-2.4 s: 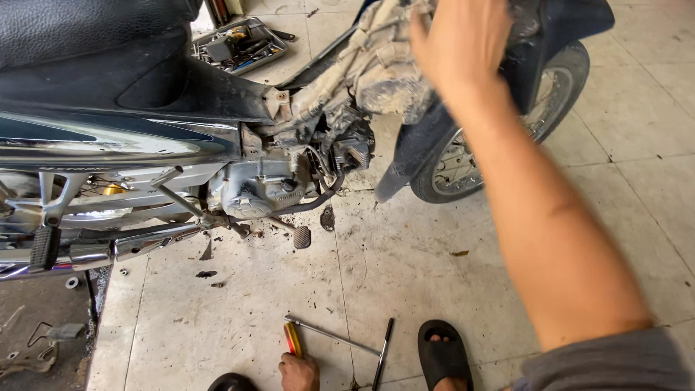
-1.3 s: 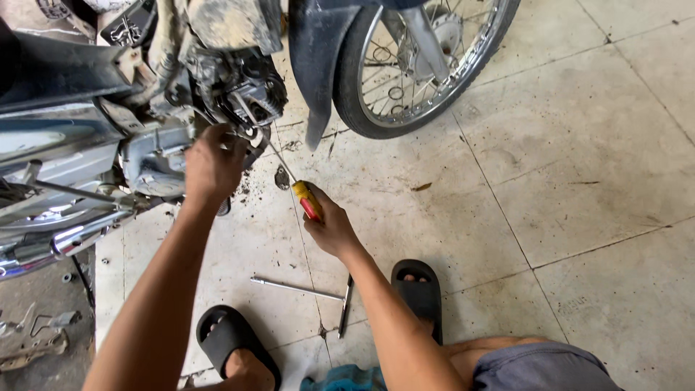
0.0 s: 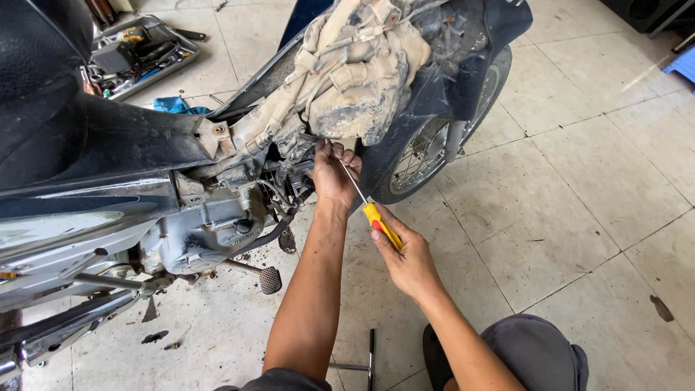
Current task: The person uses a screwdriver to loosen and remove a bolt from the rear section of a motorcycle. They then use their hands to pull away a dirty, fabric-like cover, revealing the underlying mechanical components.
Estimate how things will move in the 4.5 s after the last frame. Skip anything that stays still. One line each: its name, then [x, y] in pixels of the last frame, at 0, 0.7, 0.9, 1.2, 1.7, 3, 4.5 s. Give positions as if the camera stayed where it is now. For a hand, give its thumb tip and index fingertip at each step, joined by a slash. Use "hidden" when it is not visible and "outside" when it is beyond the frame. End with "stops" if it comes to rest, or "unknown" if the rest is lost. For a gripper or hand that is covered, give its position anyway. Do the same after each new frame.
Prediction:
right hand: [375, 230]/[375, 205] [370, 234]/[377, 206] [393, 220]/[379, 216] [388, 230]/[388, 213] [385, 219]/[375, 212] [361, 192]/[361, 182] [363, 189]/[361, 182]

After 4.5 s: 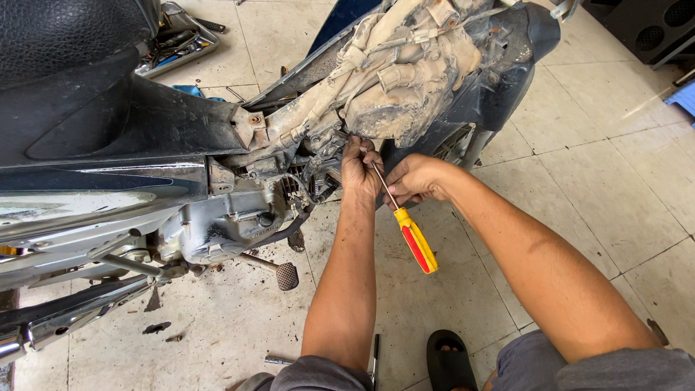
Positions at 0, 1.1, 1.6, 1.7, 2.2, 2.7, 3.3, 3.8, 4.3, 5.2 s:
yellow and red screwdriver: [397, 210] [403, 208] [408, 207] [404, 210] [406, 208] [418, 198] [381, 148] [391, 142] [385, 153] [453, 310]
left hand: [358, 135]/[353, 143] [358, 135]/[354, 142] [358, 134]/[354, 144] [358, 135]/[353, 145] [356, 135]/[353, 140] [355, 162]/[366, 165] [336, 166]/[349, 169] [347, 147]/[351, 155] [342, 169]/[359, 172] [447, 210]/[448, 228]
right hand: [387, 194]/[384, 187] [383, 199]/[388, 187] [386, 201]/[388, 184] [387, 195]/[387, 188] [380, 194]/[380, 189] [404, 210]/[398, 204] [360, 134]/[358, 124] [363, 131]/[360, 134] [360, 148]/[355, 141] [416, 252]/[412, 263]

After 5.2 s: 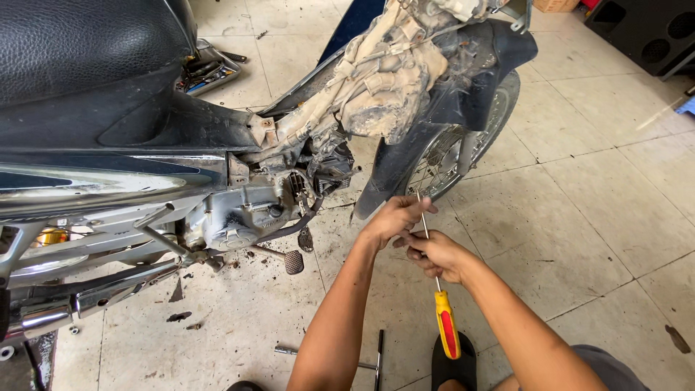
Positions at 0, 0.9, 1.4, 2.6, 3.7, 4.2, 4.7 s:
yellow and red screwdriver: [439, 287] [382, 208] [371, 206] [374, 201] [381, 198] stops
left hand: [426, 193]/[430, 211] [356, 151]/[360, 144] [350, 151]/[361, 144] [352, 148]/[362, 143] [357, 140]/[355, 143] [350, 141]/[351, 149] [351, 141]/[351, 148]
right hand: [404, 235]/[401, 246] [390, 234]/[394, 212] [378, 228]/[376, 212] [377, 219]/[380, 201] [390, 215]/[392, 205] [393, 222]/[392, 213] [398, 208]/[383, 212]

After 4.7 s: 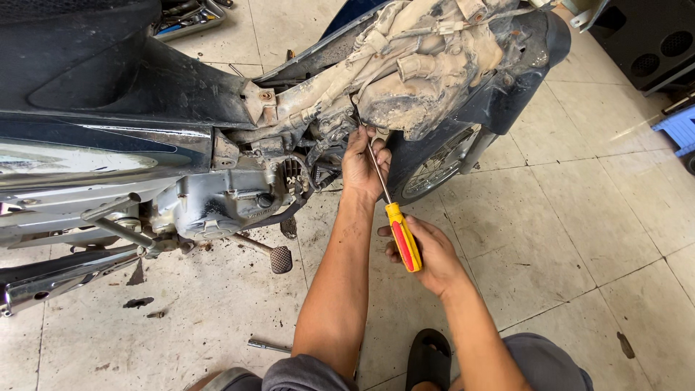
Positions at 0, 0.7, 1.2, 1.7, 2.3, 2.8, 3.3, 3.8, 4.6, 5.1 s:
yellow and red screwdriver: [390, 202] [390, 200] [390, 199] [389, 201] [388, 202] [386, 202] [390, 200] [392, 200] [384, 279] hidden
right hand: [411, 215]/[392, 215] [376, 193]/[380, 188] [378, 188]/[381, 183] [374, 188]/[381, 185] [371, 187]/[377, 187] [369, 187]/[374, 191] [374, 189]/[379, 187] [376, 185]/[381, 183] [375, 276]/[371, 285] [387, 180]/[386, 177]

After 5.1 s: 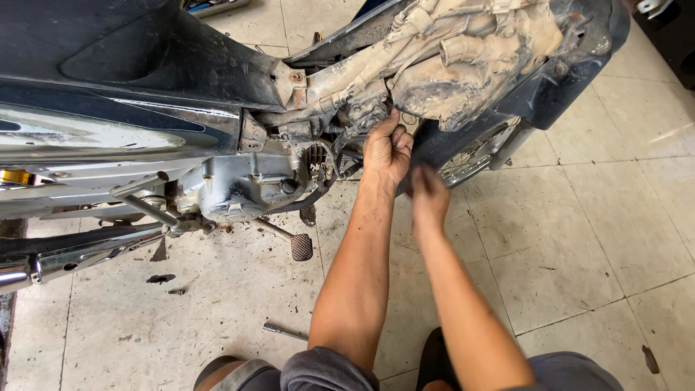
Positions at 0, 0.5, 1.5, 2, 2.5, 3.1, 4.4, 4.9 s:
small black fitting with spring and screw: hidden hidden hidden [410, 147] [411, 189] [405, 189] [458, 179] [407, 135]
left hand: [399, 111]/[384, 132] [400, 110]/[391, 120] [391, 118]/[392, 125] [413, 156]/[411, 152] [412, 196]/[407, 183] [407, 198]/[398, 181] [454, 192]/[455, 173] [411, 136]/[408, 127]
right hand: [414, 172]/[413, 170] [408, 103]/[408, 101] [392, 98]/[392, 99] [416, 155]/[417, 149] [417, 198]/[414, 188] [412, 198]/[409, 189] [457, 193]/[454, 171] [406, 141]/[405, 126]

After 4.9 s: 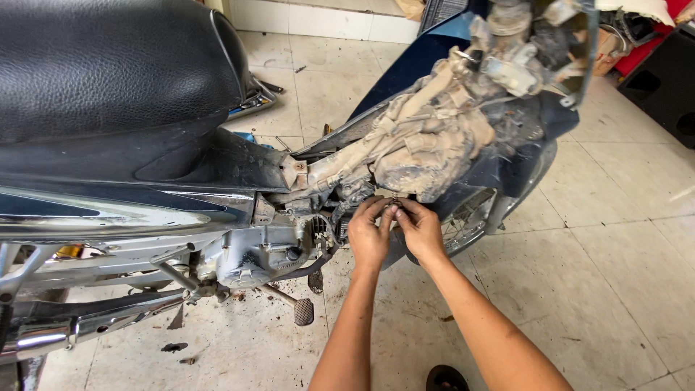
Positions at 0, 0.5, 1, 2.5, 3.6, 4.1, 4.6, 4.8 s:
yellow and red screwdriver: outside outside outside outside outside outside outside [399, 384]
left hand: [394, 207]/[391, 200] [384, 192]/[389, 203] [381, 185]/[385, 195] [379, 191]/[372, 195] [379, 193]/[370, 196] [385, 208]/[376, 208] [385, 200]/[373, 203] [381, 189]/[369, 196]
right hand: [394, 211]/[393, 199] [390, 191]/[386, 195] [389, 187]/[385, 195] [378, 194]/[392, 178] [378, 184]/[385, 184] outside outside outside

